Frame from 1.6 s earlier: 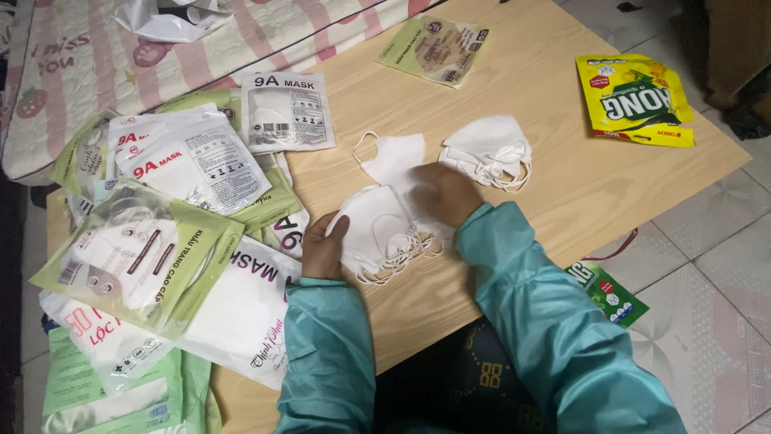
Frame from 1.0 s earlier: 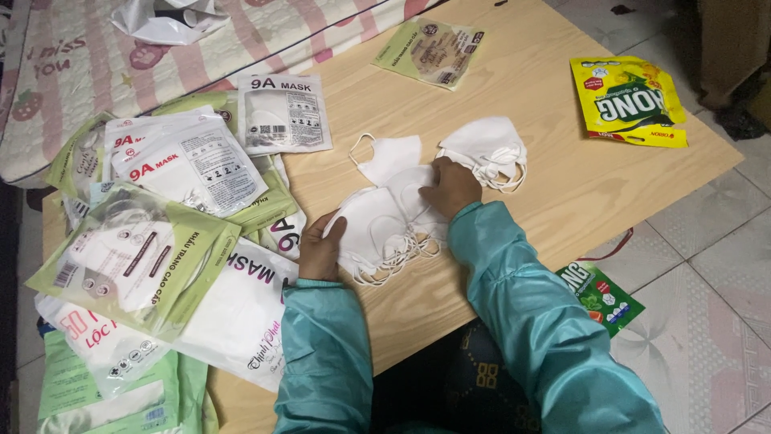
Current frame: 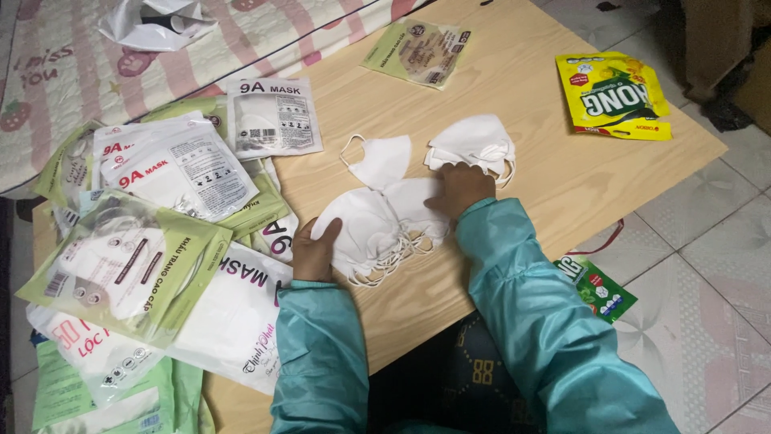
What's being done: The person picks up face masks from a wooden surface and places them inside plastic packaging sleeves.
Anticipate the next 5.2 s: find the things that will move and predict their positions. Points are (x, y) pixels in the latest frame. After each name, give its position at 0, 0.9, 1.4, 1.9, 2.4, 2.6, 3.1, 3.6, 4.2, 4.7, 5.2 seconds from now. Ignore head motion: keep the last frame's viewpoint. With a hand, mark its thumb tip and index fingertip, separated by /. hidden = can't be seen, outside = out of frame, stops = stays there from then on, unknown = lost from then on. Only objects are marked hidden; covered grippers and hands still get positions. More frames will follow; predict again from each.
white folded face mask: (383, 159) (383, 159) (383, 159) (383, 159) (383, 159) (383, 159) (383, 159) (383, 159) (362, 161) (270, 197) (291, 230)
white folded face mask: (413, 201) (379, 209) (367, 212) (387, 165) (360, 210) hidden hidden hidden hidden hidden hidden
white folded face mask: hidden (436, 215) (436, 215) (436, 215) (436, 215) (411, 210) (409, 159) (357, 203) hidden hidden hidden
left hand: (344, 218)/(336, 214) (311, 206)/(326, 211) (315, 208)/(336, 213) (329, 210)/(339, 213) (344, 214)/(337, 211) (345, 215)/(341, 210) (327, 216)/(323, 215) (350, 216)/(319, 206) (349, 217)/(322, 203) (350, 221)/(342, 204) (336, 215)/(326, 212)
right hand: (429, 201)/(441, 175) (397, 193)/(398, 185) (376, 196)/(377, 183) (413, 149)/(413, 150) (415, 194)/(422, 176) (438, 209)/(448, 179) (438, 159)/(443, 147) (394, 168)/(414, 157) (391, 171)/(410, 155) (405, 158)/(401, 112) (379, 193)/(371, 167)

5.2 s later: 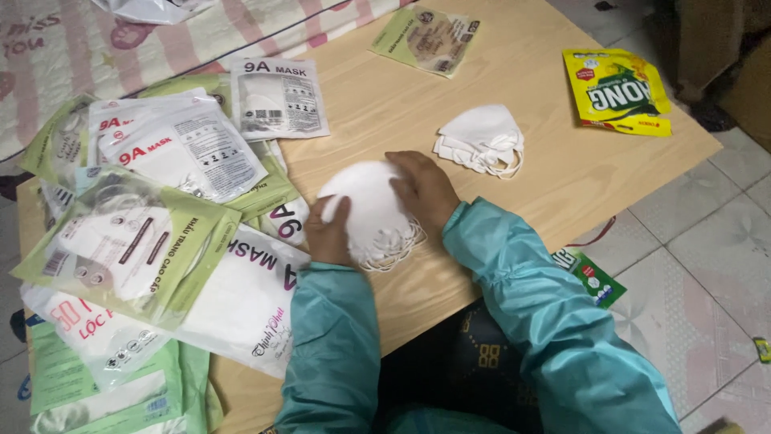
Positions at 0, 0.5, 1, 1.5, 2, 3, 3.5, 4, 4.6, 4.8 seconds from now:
stack of white face masks: (369, 212) (302, 193) (385, 208) (384, 208) (350, 206) (350, 204) (343, 205) (346, 227) (361, 217) (336, 205)
small pile of white face masks: hidden (405, 195) (506, 160) (479, 155) (464, 160) stops
white folded face mask: hidden hidden hidden hidden (392, 192) (393, 206) (401, 165) (367, 199) (358, 205) hidden
left hand: (348, 201)/(338, 197) (318, 207)/(327, 196) (367, 204)/(361, 205) (363, 200)/(352, 202) (323, 201)/(308, 191) (329, 202)/(290, 185) (320, 203)/(279, 189) (342, 206)/(315, 188) (358, 203)/(311, 180) (315, 200)/(273, 189)
right hand: (392, 180)/(386, 154) (361, 239)/(354, 207) (427, 181)/(438, 169) (439, 166)/(434, 159) (400, 206)/(413, 161) (400, 189)/(413, 167) (429, 151)/(429, 144) (391, 176)/(396, 170) (385, 188)/(385, 187) (392, 182)/(407, 170)

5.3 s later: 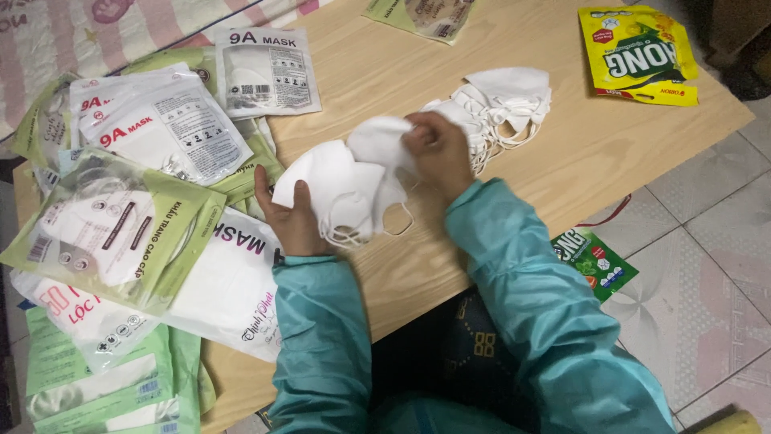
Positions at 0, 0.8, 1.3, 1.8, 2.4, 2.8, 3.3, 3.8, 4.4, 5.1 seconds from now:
stack of white face masks: (328, 190) (326, 190) (338, 185) (369, 194) (366, 191) (362, 192) (366, 194) stops
white folded face mask: (382, 142) (335, 184) hidden hidden hidden hidden hidden hidden hidden hidden
white folded face mask: (390, 199) (379, 191) (404, 110) (372, 185) hidden hidden hidden hidden hidden hidden
white folded face mask: hidden hidden hidden hidden (422, 112) (361, 177) hidden hidden hidden hidden
white folded face mask: hidden hidden hidden hidden hidden hidden (428, 112) (366, 173) hidden hidden
white folded face mask: hidden hidden hidden hidden hidden hidden hidden hidden (405, 126) (371, 171)
left hand: (303, 182)/(257, 169) (304, 179)/(260, 170) (312, 181)/(262, 163) (341, 184)/(293, 158) (342, 180)/(343, 175) (343, 184)/(341, 173) (340, 187)/(341, 175) (345, 183)/(345, 179) (341, 181)/(343, 177) (341, 184)/(339, 173)
right hand: (408, 135)/(407, 119) (379, 191)/(386, 161) (428, 120)/(431, 109) (415, 148)/(419, 127) (428, 131)/(434, 137) (373, 175)/(369, 169) (433, 134)/(435, 130) (397, 168)/(391, 159) (410, 144)/(413, 143) (396, 156)/(416, 133)

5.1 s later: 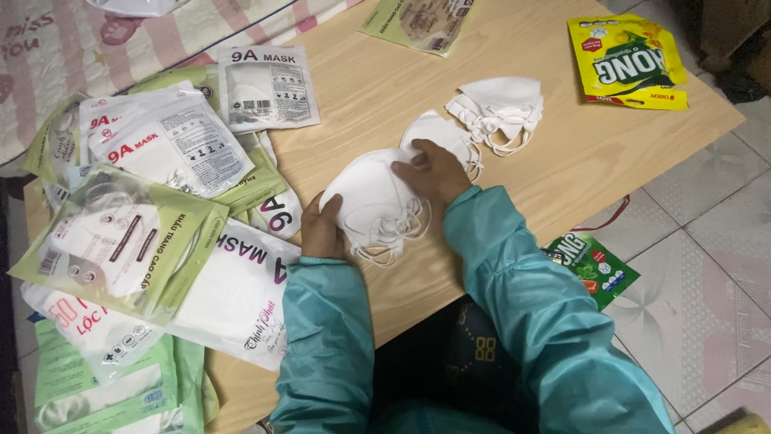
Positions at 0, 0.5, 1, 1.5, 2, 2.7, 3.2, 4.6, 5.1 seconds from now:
small pile of white face masks: (438, 135) (438, 135) (438, 135) (438, 135) (438, 135) (438, 135) (429, 157) hidden hidden
white folded face mask: (371, 183) (413, 151) (365, 209) hidden hidden hidden hidden hidden hidden
white folded face mask: hidden hidden hidden (424, 130) (371, 188) hidden hidden hidden hidden
white folded face mask: hidden hidden hidden hidden hidden (385, 160) (371, 190) hidden hidden
white folded face mask: hidden hidden hidden hidden hidden hidden hidden (500, 104) (410, 165)
left hand: (342, 196)/(340, 186) (339, 197)/(341, 194) (312, 183)/(342, 180) (355, 206)/(351, 189) (348, 198)/(346, 192) (333, 188)/(341, 198) (348, 198)/(337, 183) (361, 192)/(355, 181) (368, 194)/(352, 184)
right hand: (395, 168)/(414, 145) (415, 130)/(420, 122) (420, 174)/(421, 149) (439, 154)/(437, 147) (406, 183)/(397, 176) (399, 171)/(397, 161) (433, 173)/(444, 155) (475, 126)/(465, 124) (372, 179)/(368, 172)

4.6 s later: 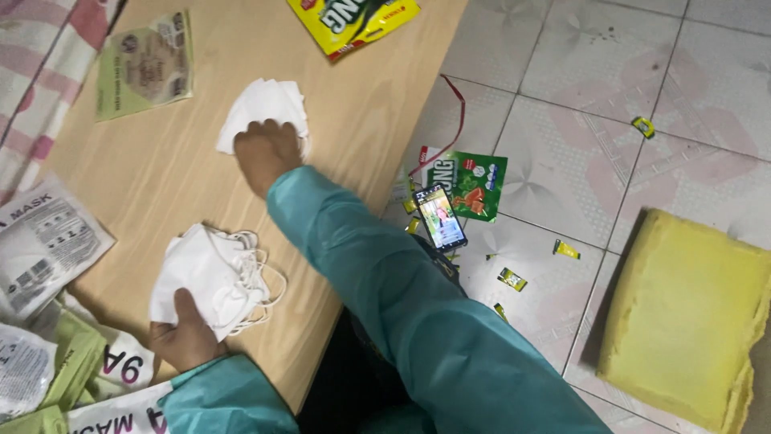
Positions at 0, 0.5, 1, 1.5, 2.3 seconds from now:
stack of white face masks: (207, 280) (211, 301) (184, 277) (204, 290) (209, 300)
white folded face mask: (259, 115) (215, 229) (169, 285) (194, 287) hidden
white folded face mask: hidden (258, 123) (258, 123) (257, 121) (181, 284)
left hand: (182, 290)/(171, 283) (184, 291)/(159, 295) (153, 310)/(169, 319) (171, 298)/(162, 297) (169, 304)/(164, 304)
right hand: (251, 150)/(245, 152) (181, 273)/(174, 268) (178, 356)/(184, 336) (253, 160)/(246, 161) (172, 263)/(161, 257)

